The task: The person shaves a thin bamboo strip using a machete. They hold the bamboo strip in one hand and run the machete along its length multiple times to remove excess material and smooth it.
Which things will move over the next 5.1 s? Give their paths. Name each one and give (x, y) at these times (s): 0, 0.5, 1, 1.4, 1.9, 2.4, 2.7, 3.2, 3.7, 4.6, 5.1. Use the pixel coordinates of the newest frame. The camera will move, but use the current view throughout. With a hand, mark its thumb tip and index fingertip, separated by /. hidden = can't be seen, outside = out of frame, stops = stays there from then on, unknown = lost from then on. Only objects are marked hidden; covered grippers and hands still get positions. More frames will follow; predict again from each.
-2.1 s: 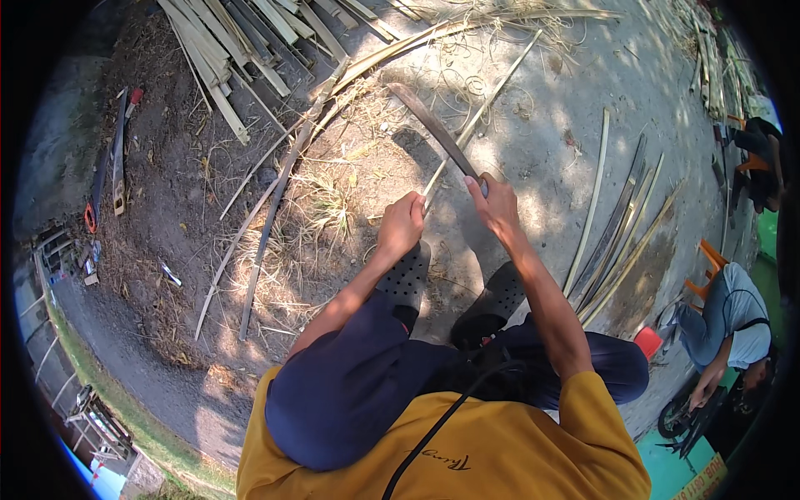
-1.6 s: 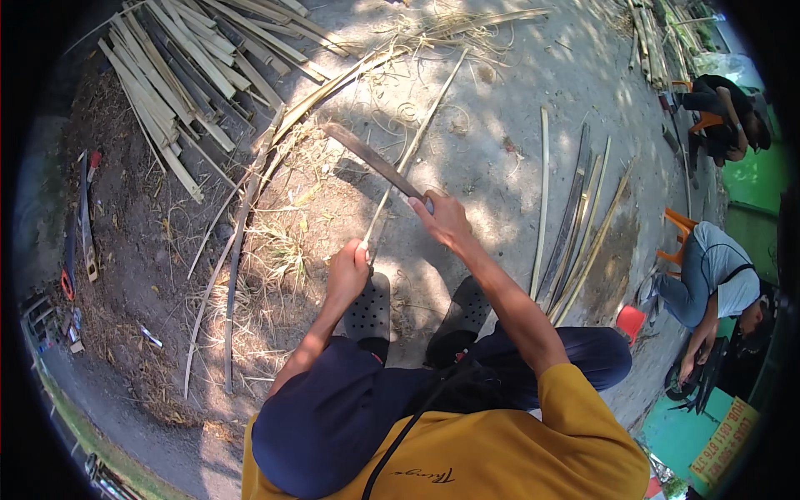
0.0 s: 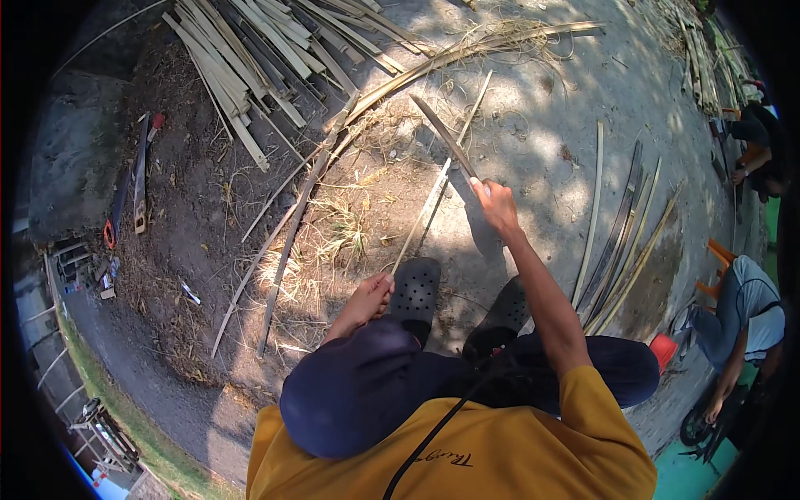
machete: (450, 142) (480, 146) (441, 174) (432, 181) (420, 196) (408, 211) (409, 209) (420, 181) (417, 195) (450, 140) (415, 197)
thin bamboo strip: (419, 220) (424, 214) (437, 206) (439, 208) (440, 206) (429, 206) (431, 204) (427, 218) (426, 221) (418, 231) (415, 225)
left hand: (387, 275)/(388, 289) (413, 246)/(399, 240) (431, 217)/(438, 223) (437, 218)/(438, 217) (432, 218)/(439, 226) (420, 226)/(416, 230) (418, 219)/(419, 230) (423, 226)/(424, 241) (420, 228)/(421, 244) (399, 259)/(400, 277) (409, 231)/(409, 244)
right hand: (473, 177)/(483, 190) (498, 182)/(499, 202) (468, 213)/(477, 226) (458, 217)/(472, 228) (450, 228)/(463, 233) (436, 232)/(454, 233) (437, 230)/(456, 227) (445, 208)/(464, 216) (446, 214)/(462, 217) (471, 171)/(483, 179) (442, 224)/(457, 223)

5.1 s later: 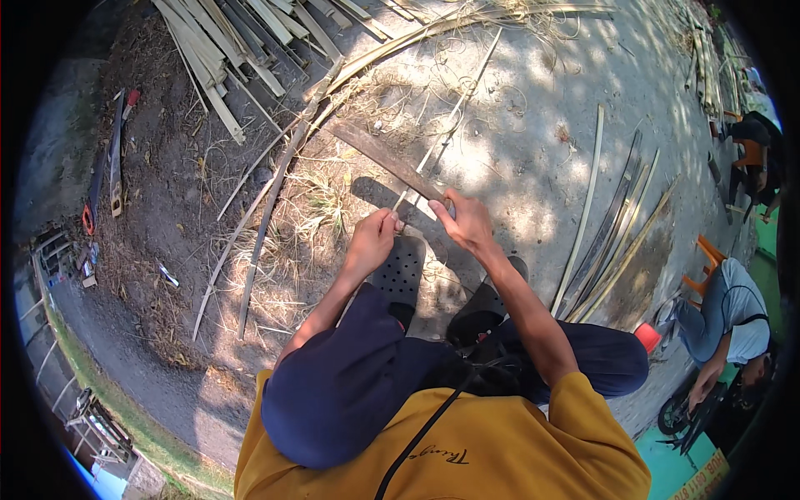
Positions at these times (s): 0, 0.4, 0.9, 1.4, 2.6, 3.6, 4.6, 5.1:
machete: (400, 171) (418, 153) (434, 134) (423, 129) (473, 143) (410, 174) (402, 163) (417, 148)
thin bamboo strip: (400, 201) (414, 193) (412, 199) (405, 202) (413, 170) (410, 191) (409, 195) (400, 209)
left hand: (393, 209)/(393, 222) (408, 205)/(409, 221) (404, 214)/(403, 225) (395, 229)/(395, 235) (413, 174)/(408, 179) (413, 188)/(419, 193) (405, 201)/(409, 205) (396, 222)/(401, 225)
right hand: (429, 201)/(445, 200) (442, 189)/(461, 192) (455, 168)/(471, 179) (448, 166)/(460, 182) (488, 191)/(482, 210) (440, 204)/(457, 208) (429, 192)/(447, 195) (445, 175)/(460, 182)

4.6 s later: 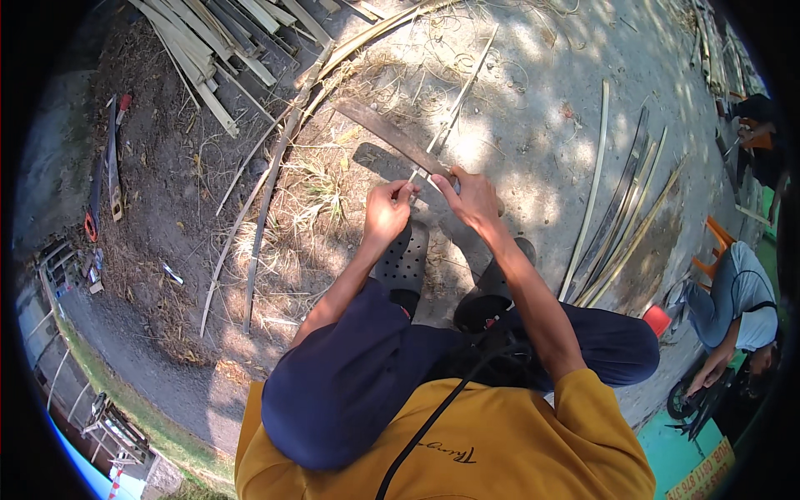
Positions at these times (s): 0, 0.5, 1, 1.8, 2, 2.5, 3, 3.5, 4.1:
machete: (404, 145) (419, 128) (458, 93) (404, 155) (402, 163) (411, 134) (395, 147) (416, 124) (406, 132)
thin bamboo strip: (412, 177) (403, 192) (397, 209) (406, 182) (407, 183) (406, 175) (397, 170) (397, 180) (390, 185)
left hand: (408, 184)/(413, 188) (400, 205)/(405, 208) (380, 231)/(386, 233) (405, 187)/(409, 193) (408, 181)/(411, 186) (404, 178)/(403, 178) (393, 177)/(390, 184) (394, 185)/(392, 189) (385, 192)/(384, 196)
right hand: (433, 174)/(452, 176) (449, 156)/(466, 163) (474, 124)/(488, 137) (437, 187)/(456, 192) (432, 194)/(453, 198) (439, 171)/(458, 184) (428, 170)/(449, 168) (445, 155)/(464, 168) (438, 157)/(451, 166)

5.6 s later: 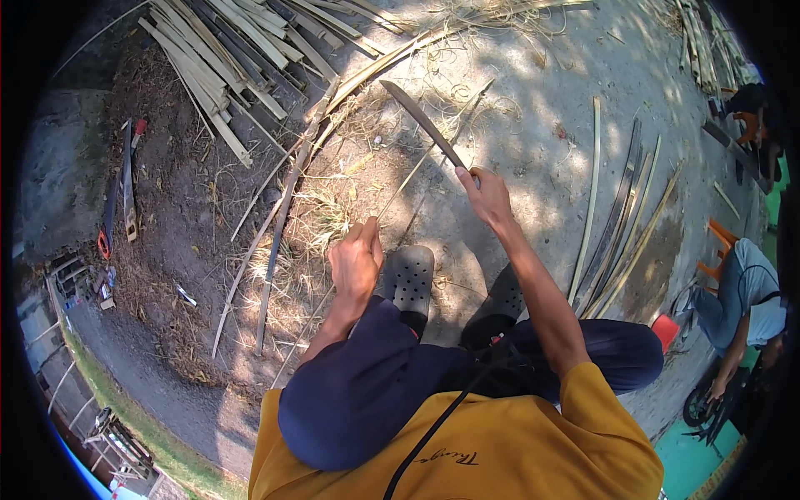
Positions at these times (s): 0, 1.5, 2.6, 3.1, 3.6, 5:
machete: (432, 131) (426, 147) (448, 155) (407, 207) (406, 200) (408, 185)
thin bamboo strip: (380, 216) (389, 226) (419, 212) (412, 221) (416, 217) (421, 216)
left hand: (374, 226)/(375, 219) (383, 231)/(381, 225) (413, 214)/(419, 223) (413, 214)/(418, 221) stops
right hand: (455, 165)/(464, 180) (453, 177)/(468, 189) (470, 197)/(480, 203) (434, 234)/(455, 234) (435, 229)/(456, 229) (436, 216)/(455, 217)

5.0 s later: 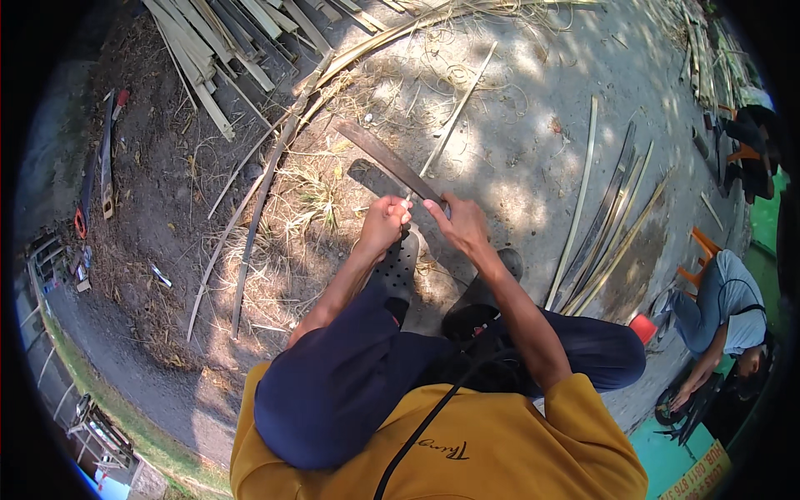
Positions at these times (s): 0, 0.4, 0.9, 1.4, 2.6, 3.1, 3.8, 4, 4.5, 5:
machete: (396, 166) (388, 173) (419, 138) (405, 148) (408, 162) (429, 135) (404, 165) (401, 168) (405, 151) (415, 138)
thin bamboo strip: (408, 199) (401, 197) (406, 201) (404, 196) (395, 195) (397, 194) (405, 181) (405, 184) (400, 189) (397, 193)
left hand: (403, 195)/(408, 199) (400, 197)/(404, 201) (404, 205)/(406, 210) (401, 198)/(404, 205) (393, 200)/(392, 206) (391, 196)/(390, 208) (405, 181)/(411, 191) (403, 185)/(409, 198) (397, 193)/(401, 205) (394, 193)/(397, 206)
right hand: (424, 199)/(442, 201) (418, 204)/(437, 207) (443, 168)/(458, 176) (431, 184)/(446, 195) (429, 185)/(451, 189) (445, 166)/(466, 158) (439, 198)/(451, 187) (434, 194)/(448, 187) (437, 177)/(448, 177) (443, 166)/(450, 172)

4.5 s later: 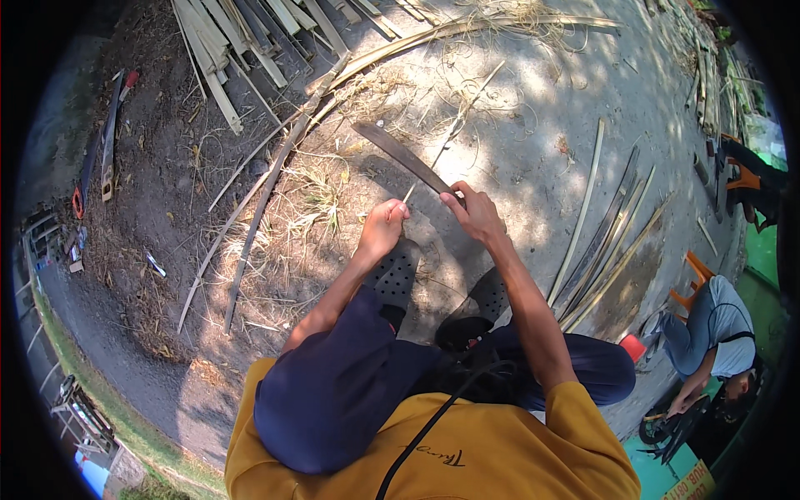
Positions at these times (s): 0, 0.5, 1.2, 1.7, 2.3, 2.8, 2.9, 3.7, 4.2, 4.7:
machete: (412, 162) (424, 150) (404, 167) (403, 167) (401, 176) (392, 186) (420, 152) (430, 127) (413, 141) (408, 153)
thin bamboo strip: (405, 200) (402, 203) (399, 197) (401, 195) (393, 202) (392, 208) (397, 213) (382, 221) (374, 221) (366, 216)
left hand: (402, 203)/(404, 216) (399, 204)/(401, 216) (397, 195)/(400, 212) (397, 196)/(399, 211) (390, 204)/(391, 216) (388, 209)/(389, 222) (392, 214)/(392, 228) (376, 226)/(377, 239) (370, 224)/(371, 235) (363, 220)/(360, 228)
right hand: (442, 190)/(453, 191) (449, 180)/(455, 186) (434, 197)/(443, 198) (434, 194)/(447, 190) (430, 204)/(445, 199) (426, 209)/(436, 206) (445, 185)/(453, 186) (456, 162)/(464, 165) (443, 176)/(449, 174) (441, 186)/(451, 186)

